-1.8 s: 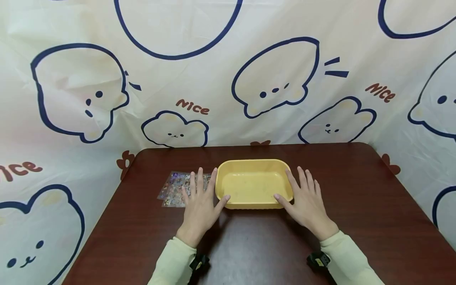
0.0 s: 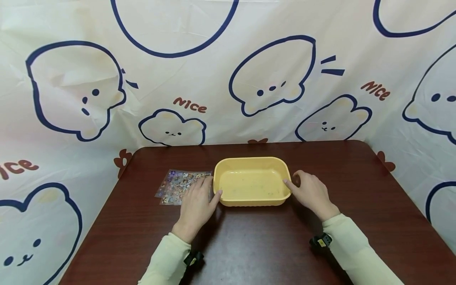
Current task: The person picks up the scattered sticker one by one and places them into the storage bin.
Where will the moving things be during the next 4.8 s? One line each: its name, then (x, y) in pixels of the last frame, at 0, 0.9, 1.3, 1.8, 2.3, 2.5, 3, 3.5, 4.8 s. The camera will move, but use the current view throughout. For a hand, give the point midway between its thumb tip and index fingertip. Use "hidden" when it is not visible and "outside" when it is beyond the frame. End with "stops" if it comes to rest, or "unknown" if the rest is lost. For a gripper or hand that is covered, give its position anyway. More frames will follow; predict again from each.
left hand: (212, 184) (208, 185) (205, 185) (199, 186) (190, 184) (186, 183) (175, 183) (170, 184) (167, 189)

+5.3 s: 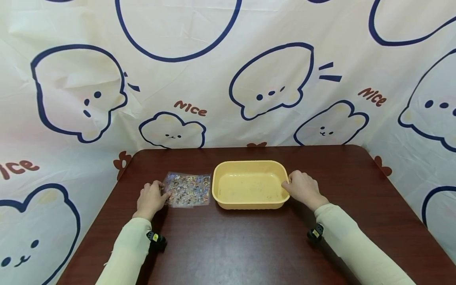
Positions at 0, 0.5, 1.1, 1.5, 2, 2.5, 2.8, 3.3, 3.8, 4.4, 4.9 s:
clear cartoon sticker sheet: (175, 187) (175, 187) (174, 187) (174, 188) (173, 188) (173, 188) (172, 188) (174, 184) (175, 180) (183, 173) (194, 171)
left hand: (161, 190) (157, 191) (156, 193) (156, 191) (153, 188) (155, 191) (155, 191) (157, 184) (157, 180) (166, 175) (176, 174)

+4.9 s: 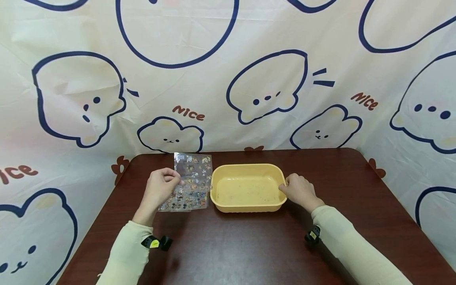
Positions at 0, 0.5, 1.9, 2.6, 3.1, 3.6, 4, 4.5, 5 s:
clear cartoon sticker sheet: (192, 173) (202, 174) (221, 181) (226, 186) (230, 187) (232, 189) (248, 193) stops
left hand: (174, 178) (184, 179) (207, 183) (212, 186) (214, 186) (216, 186) (216, 183) (211, 181) (206, 182)

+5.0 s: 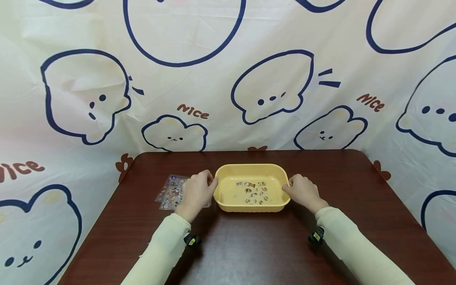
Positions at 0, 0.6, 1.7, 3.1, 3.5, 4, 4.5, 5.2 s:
left hand: (210, 181) (204, 182) (190, 186) (182, 187) (178, 190) (173, 190) (170, 190) (170, 201)

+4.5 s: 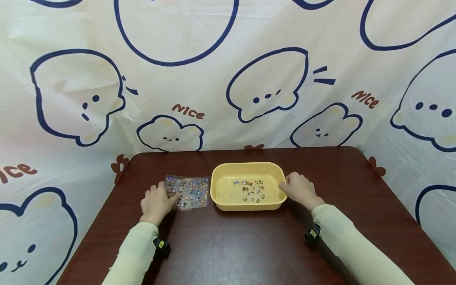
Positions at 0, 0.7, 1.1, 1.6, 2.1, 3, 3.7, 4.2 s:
left hand: (167, 190) (167, 202) (166, 201) (165, 201) (164, 199) (162, 195) (162, 191) (163, 191)

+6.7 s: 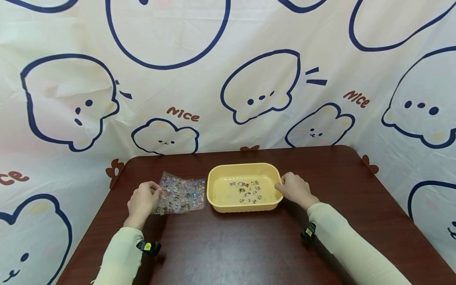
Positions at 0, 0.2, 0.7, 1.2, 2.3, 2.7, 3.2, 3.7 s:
clear cartoon sticker sheet: (175, 192) (174, 191) (173, 188) (172, 186) (182, 177) (189, 176) (196, 177) (204, 178)
left hand: (156, 190) (155, 189) (153, 187) (153, 183) (163, 175) (170, 174) (178, 175) (187, 176)

